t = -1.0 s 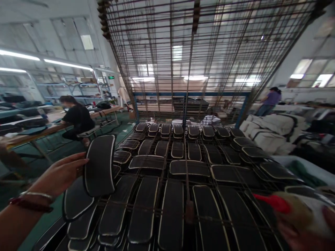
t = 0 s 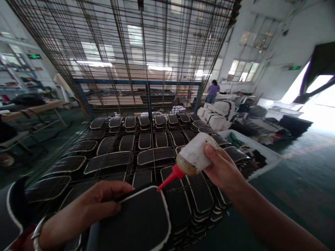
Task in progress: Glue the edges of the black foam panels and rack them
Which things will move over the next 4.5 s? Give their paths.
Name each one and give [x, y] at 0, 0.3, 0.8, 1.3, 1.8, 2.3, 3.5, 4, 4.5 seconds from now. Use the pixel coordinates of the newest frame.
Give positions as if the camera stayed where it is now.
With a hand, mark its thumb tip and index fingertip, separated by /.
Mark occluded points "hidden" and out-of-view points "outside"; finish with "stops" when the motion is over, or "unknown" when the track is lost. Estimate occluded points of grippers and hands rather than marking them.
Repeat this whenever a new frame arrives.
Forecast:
glue bottle with red nozzle: [195, 156] [198, 160] [205, 166] [203, 155] [198, 167] [190, 185] [207, 179] [202, 188] [189, 183]
black foam panel with white edging: [133, 224] [130, 224] [129, 217] [135, 203] [134, 201] [129, 209] [136, 178] [137, 177] [132, 171]
left hand: [124, 208]/[140, 200] [123, 208]/[137, 196] [121, 203]/[130, 188] [127, 198]/[131, 183] [132, 187]/[135, 178] [130, 184]/[131, 176] [115, 183]/[110, 181] [117, 182]/[112, 179] [115, 180]/[109, 178]
right hand: [206, 145]/[198, 143] [210, 150]/[202, 146] [220, 156]/[210, 149] [215, 147]/[209, 143] [209, 158]/[203, 153] [204, 181]/[194, 166] [222, 178]/[217, 163] [218, 188]/[208, 169] [200, 174]/[194, 170]

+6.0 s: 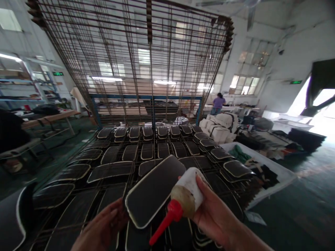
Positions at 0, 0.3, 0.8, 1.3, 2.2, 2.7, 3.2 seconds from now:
glue bottle with red nozzle: [187, 193] [177, 210] [207, 172] [203, 174] [200, 187] [201, 208] [203, 227]
black foam panel with white edging: [154, 190] [144, 218] [138, 225] [136, 221] [136, 224] [132, 229] [131, 214]
left hand: [118, 205]/[124, 196] [140, 194]/[145, 187] [126, 233]/[135, 203] [127, 230]/[137, 205] [136, 214]/[142, 192] [135, 202]/[142, 190] [129, 193]/[134, 181]
right hand: [198, 179]/[185, 178] [183, 190]/[173, 198] [218, 164]/[211, 159] [214, 165]/[208, 160] [211, 180]/[204, 171] [218, 213]/[203, 184] [218, 240]/[205, 197]

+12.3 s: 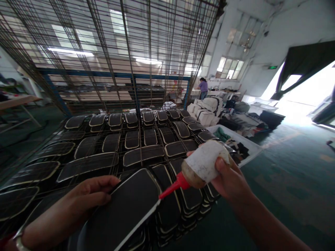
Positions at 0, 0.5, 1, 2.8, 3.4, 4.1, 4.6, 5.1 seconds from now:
glue bottle with red nozzle: [203, 165] [201, 155] [198, 168] [204, 191] [203, 183] [192, 178] [166, 187] [168, 195]
black foam panel with white edging: [123, 213] [132, 205] [130, 208] [133, 177] [134, 179] [136, 159] [146, 169] [136, 202]
left hand: [117, 198]/[125, 188] [123, 196]/[128, 187] [128, 191]/[130, 185] [111, 182]/[109, 178] [112, 184]/[108, 180] [135, 173]/[130, 172] [151, 193]/[146, 189] [118, 204]/[127, 191]
right hand: [217, 156]/[206, 148] [211, 147]/[208, 144] [208, 159]/[205, 156] [222, 199]/[211, 171] [217, 188]/[209, 167] [201, 171]/[187, 169] [180, 173]/[167, 170] [170, 172]/[160, 176]

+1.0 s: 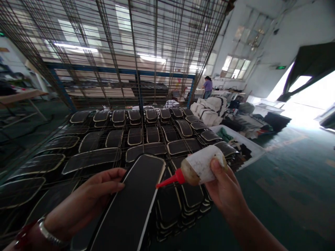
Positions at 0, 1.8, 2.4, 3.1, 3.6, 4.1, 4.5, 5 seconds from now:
glue bottle with red nozzle: [202, 166] [208, 189] [206, 181] [194, 176] [168, 184] [171, 192] [189, 175] [198, 153]
black foam panel with white edging: [133, 202] [136, 173] [137, 174] [139, 155] [149, 166] [139, 197] [128, 209] [131, 212]
left hand: [131, 186]/[133, 180] [114, 177]/[113, 172] [115, 178]/[111, 174] [137, 169]/[133, 167] [153, 189]/[148, 185] [122, 198]/[130, 186] [126, 215]/[131, 194] [110, 235]/[119, 197]
right hand: [212, 158]/[209, 155] [227, 198]/[215, 170] [221, 187]/[213, 166] [204, 169]/[190, 167] [184, 170]/[170, 167] [174, 169]/[163, 173] [199, 158]/[187, 159] [211, 148]/[202, 136]

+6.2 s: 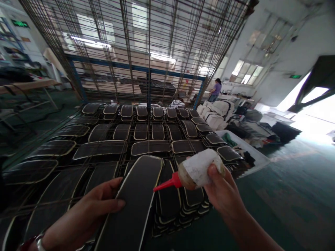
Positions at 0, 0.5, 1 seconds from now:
glue bottle with red nozzle: [199, 169] [203, 196] [204, 222]
black foam panel with white edging: [133, 203] [128, 209] [128, 194]
left hand: [131, 204]/[139, 185] [132, 188]/[138, 174] [129, 178]/[130, 170]
right hand: [210, 164]/[205, 155] [220, 203]/[204, 169] [231, 244]/[206, 185]

